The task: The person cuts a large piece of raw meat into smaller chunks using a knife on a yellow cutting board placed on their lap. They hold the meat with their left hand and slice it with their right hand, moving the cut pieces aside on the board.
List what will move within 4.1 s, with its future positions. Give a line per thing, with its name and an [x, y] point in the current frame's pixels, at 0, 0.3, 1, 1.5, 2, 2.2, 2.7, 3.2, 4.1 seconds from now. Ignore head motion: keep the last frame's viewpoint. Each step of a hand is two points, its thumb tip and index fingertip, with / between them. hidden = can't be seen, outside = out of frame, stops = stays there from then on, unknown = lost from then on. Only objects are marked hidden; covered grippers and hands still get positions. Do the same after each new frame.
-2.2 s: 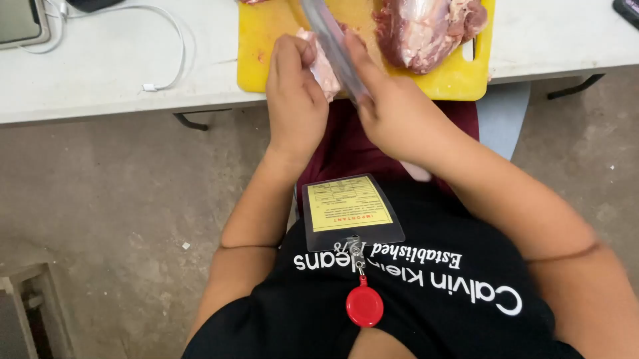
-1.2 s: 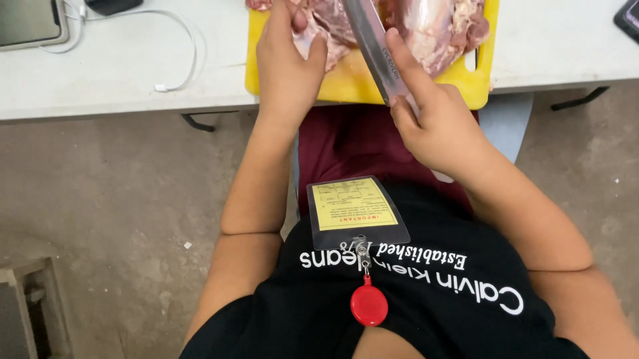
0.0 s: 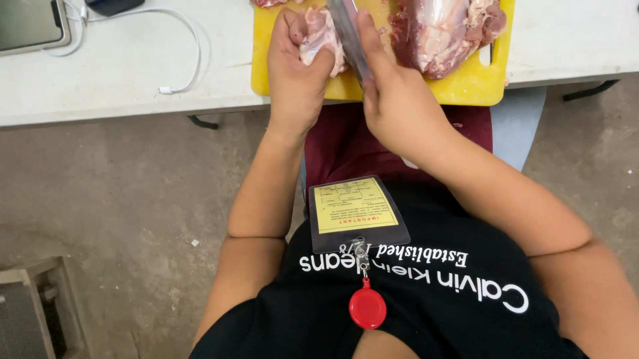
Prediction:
pink-handled kitchen knife: [352, 45] [356, 46] outside [362, 18] [366, 49] [358, 58] [367, 54] stops
small piece of raw meat: [321, 42] [321, 37] [322, 42] [338, 44] [331, 43] stops
left hand: [322, 53]/[299, 45] [322, 51]/[294, 42] [314, 52]/[288, 45] [335, 49]/[304, 33] [330, 51]/[313, 17] [330, 53]/[314, 25] [333, 52]/[319, 25] stops
right hand: [368, 85]/[365, 14] [375, 97]/[371, 22] [379, 70]/[361, 0] [397, 92]/[394, 33] [378, 111]/[385, 68] [376, 116]/[378, 73] [383, 113]/[387, 69] stops

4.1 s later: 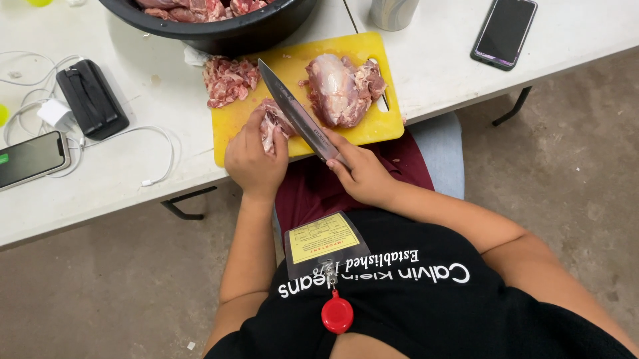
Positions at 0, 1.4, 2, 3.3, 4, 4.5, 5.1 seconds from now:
pink-handled kitchen knife: [303, 122] [301, 123] [301, 123] [302, 124] [308, 120] [291, 121] [286, 125]
left hand: [277, 127]/[263, 113] [277, 127]/[264, 113] [277, 129]/[263, 114] [278, 129]/[265, 115] [262, 132]/[247, 119] [262, 142]/[253, 127] [261, 132]/[260, 128]
right hand: [331, 161]/[321, 130] [331, 161]/[323, 130] [331, 162]/[322, 132] [332, 163]/[323, 132] [335, 161]/[324, 116] [323, 154]/[303, 111] [311, 155]/[296, 113]

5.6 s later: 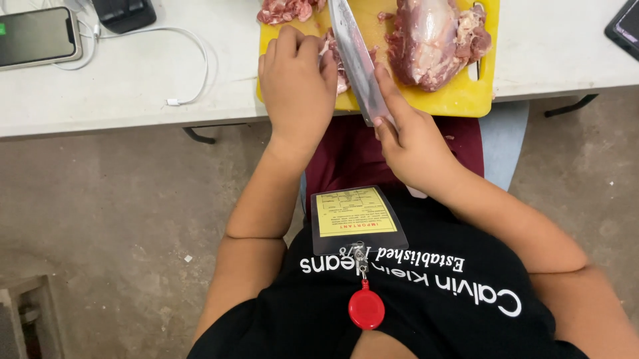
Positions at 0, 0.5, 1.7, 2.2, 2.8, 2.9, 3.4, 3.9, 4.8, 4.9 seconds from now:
pink-handled kitchen knife: [360, 70] [337, 70] [359, 80] [346, 69] [369, 58] [378, 58] [401, 66] [347, 76] [333, 61] [340, 76]
small piece of raw meat: [337, 62] [352, 63] [328, 66] [325, 65] [339, 56] [343, 57] [335, 58] [337, 63] stops
left hand: [327, 55]/[319, 48] [308, 53]/[313, 53] [283, 60]/[289, 57] [319, 93]/[311, 91] [327, 67]/[326, 58] [326, 80]/[328, 52] [322, 43]/[316, 37] [304, 51]/[297, 70] [315, 61]/[308, 72] [309, 58]/[302, 72]
right hand: [379, 123]/[378, 67] [361, 119]/[355, 63] [407, 127]/[384, 79] [382, 107]/[360, 54] [384, 86]/[380, 33] [393, 86]/[391, 31] [414, 109]/[419, 50] [371, 130]/[362, 72] [358, 105]/[345, 51] [374, 130]/[357, 69]

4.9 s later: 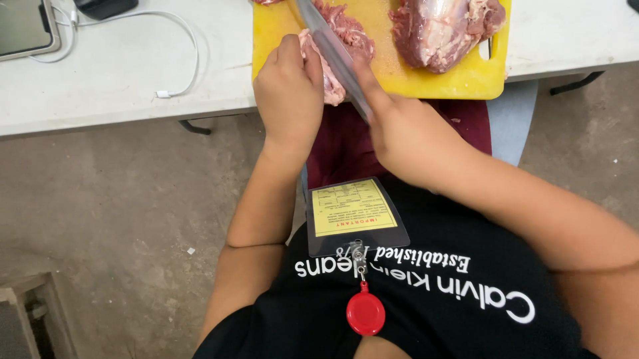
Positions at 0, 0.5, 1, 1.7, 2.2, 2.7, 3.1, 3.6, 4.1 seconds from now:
pink-handled kitchen knife: [339, 65] [338, 65] [359, 79] [331, 71] [397, 52] [414, 46] [454, 47] [358, 39] [503, 31]
small piece of raw meat: [339, 48] [341, 46] [327, 66] [336, 61] [352, 36] [332, 51] [346, 15] [312, 38] [301, 25]
left hand: [306, 45]/[299, 61] [300, 53]/[302, 52] [285, 89]/[289, 83] [296, 89]/[291, 111] [339, 31]/[324, 51] [306, 33]/outside outside/[285, 8] [320, 41]/[300, 40] [316, 12]/[330, 21]
right hand: [376, 123]/[358, 56] [374, 118]/[354, 53] [402, 137]/[382, 74] [379, 125]/[346, 64] [431, 95]/[410, 32] [439, 95]/[426, 22] [461, 99]/[486, 23] [403, 91]/[375, 23] [503, 81]/outside

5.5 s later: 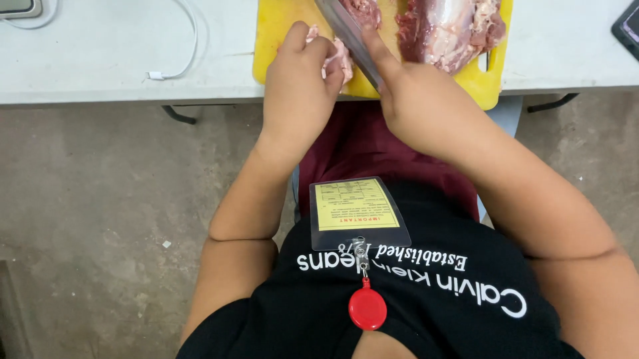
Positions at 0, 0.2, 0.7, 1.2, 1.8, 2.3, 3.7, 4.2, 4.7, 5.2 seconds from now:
pink-handled kitchen knife: [352, 42] [356, 44] [341, 33] [387, 75] [471, 60] [509, 54] [505, 51] [489, 52] [441, 60] [335, 60]
small piece of raw meat: [361, 15] [369, 20] [359, 19] [359, 19] [359, 19] [359, 19] [337, 50] [336, 42] [334, 58] [352, 54]
pale fat trimming: [334, 58] [337, 58] [327, 64] [305, 37] [313, 52] hidden hidden hidden hidden hidden
left hand: [331, 65]/[329, 61] [324, 55]/[325, 58] [315, 55]/[322, 51] [306, 91]/[329, 81] [297, 33]/[276, 23] outside [319, 63]/[319, 13] [318, 14]/outside [303, 54]/[306, 37] [296, 46]/[296, 48]
right hand: [388, 89]/[366, 30] [399, 102]/[376, 38] [399, 100]/[356, 31] [431, 131]/[412, 72] [489, 118]/[492, 44] [518, 109]/[540, 22] [507, 103]/[540, 16] [493, 108]/[522, 26] [452, 115]/[469, 44] [359, 115]/[352, 52]

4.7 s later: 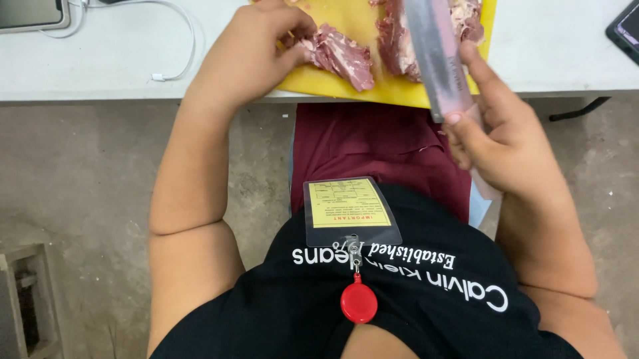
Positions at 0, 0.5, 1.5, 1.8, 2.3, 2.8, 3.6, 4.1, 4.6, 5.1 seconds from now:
pink-handled kitchen knife: [441, 62] [339, 59] [312, 53] [326, 77] [320, 66] [315, 80] [470, 65] [474, 61] [441, 64] [358, 59]
small piece of raw meat: [337, 56] [355, 52] [358, 55] [341, 56] [344, 54] [341, 65] [328, 63] [331, 40] [345, 36] [350, 41]
left hand: [308, 53]/[312, 37] [301, 45]/[301, 47] [284, 52]/[289, 57] [272, 48]/[279, 62] [262, 59]/[272, 61] [262, 64]/[275, 65] [303, 14]/[289, 15] [315, 4]/[297, 28] [318, 65]/[328, 21] [329, 61]/[335, 49]
right hand: [451, 115]/[468, 46] [361, 113]/[356, 52] [338, 106]/[330, 42] [356, 133]/[342, 70] [349, 124]/[335, 60] [355, 124]/[330, 69] [477, 116]/[495, 37] [477, 111]/[502, 33] [445, 109]/[473, 41] [372, 96]/[369, 38]

